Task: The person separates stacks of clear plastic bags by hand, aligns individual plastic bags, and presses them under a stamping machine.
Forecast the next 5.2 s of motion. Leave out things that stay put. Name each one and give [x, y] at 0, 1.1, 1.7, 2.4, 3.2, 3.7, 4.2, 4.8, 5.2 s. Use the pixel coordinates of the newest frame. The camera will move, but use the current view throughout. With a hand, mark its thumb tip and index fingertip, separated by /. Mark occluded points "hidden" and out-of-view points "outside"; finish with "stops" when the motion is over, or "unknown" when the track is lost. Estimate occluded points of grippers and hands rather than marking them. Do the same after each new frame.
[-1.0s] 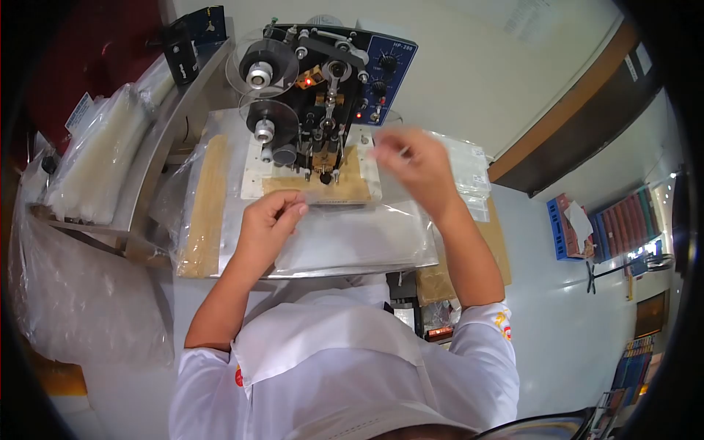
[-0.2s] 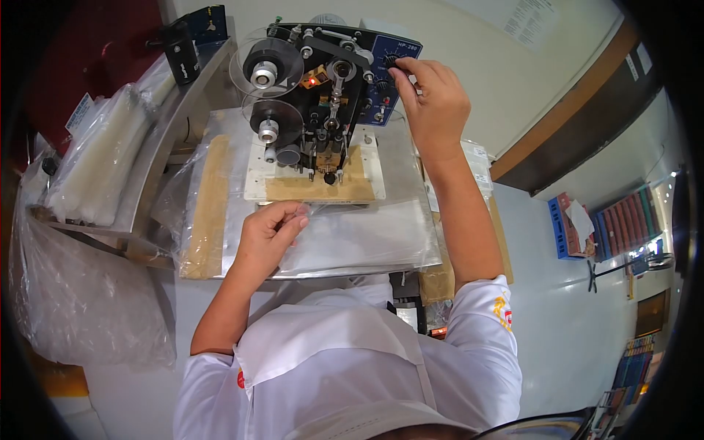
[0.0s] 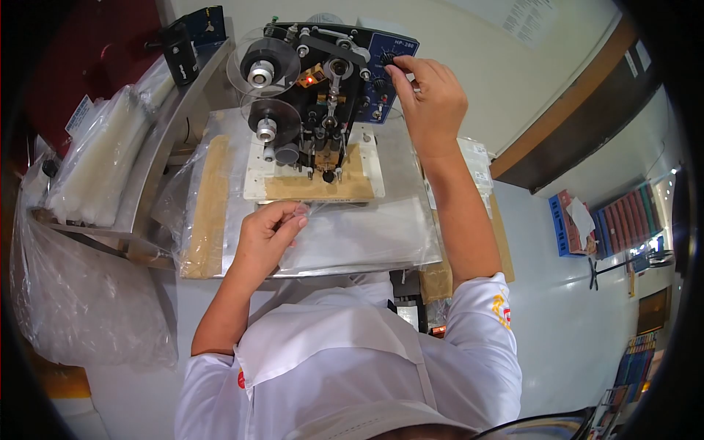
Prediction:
clear plastic bag: [330, 220] [334, 227] [338, 196] [474, 203] [476, 225] [362, 234] [295, 252] [253, 295] [237, 277]
left hand: [302, 221]/[303, 212] [304, 236]/[307, 222] [313, 213]/[315, 195] [306, 271]/[319, 238] [297, 261]/[312, 251] [286, 266]/[300, 251] [257, 260]/[268, 262] [256, 276]/[251, 273] [215, 241]/[210, 242]
right hand: [392, 71]/[400, 63] [378, 222]/[360, 210] [374, 194]/[362, 183] [473, 206]/[467, 191] [482, 212]/[481, 200] [367, 219]/[360, 206] [294, 227]/[287, 221] [265, 272]/[257, 266] [271, 272]/[262, 267]

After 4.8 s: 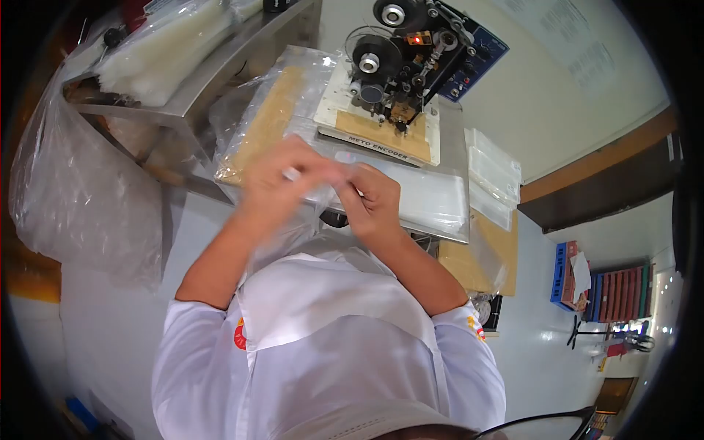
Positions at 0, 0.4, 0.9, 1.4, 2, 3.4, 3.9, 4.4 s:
clear plastic bag: [313, 198] [302, 176] [327, 174] [330, 170] [397, 188] [418, 178] [387, 160] [394, 144]
left hand: [328, 177]/[326, 172] [294, 135]/[288, 134] [320, 165]/[329, 137] [309, 142]/[305, 139] [381, 179]/[379, 171] [390, 155]/[383, 156] [361, 142]/[360, 125] [322, 142]/[323, 125]
right hand: [333, 181]/[326, 173] [343, 180]/[332, 175] [367, 157]/[354, 154] [356, 182]/[349, 179] [417, 195]/[419, 192] [392, 222]/[412, 163] [421, 180]/[409, 157] [430, 156]/[412, 132]

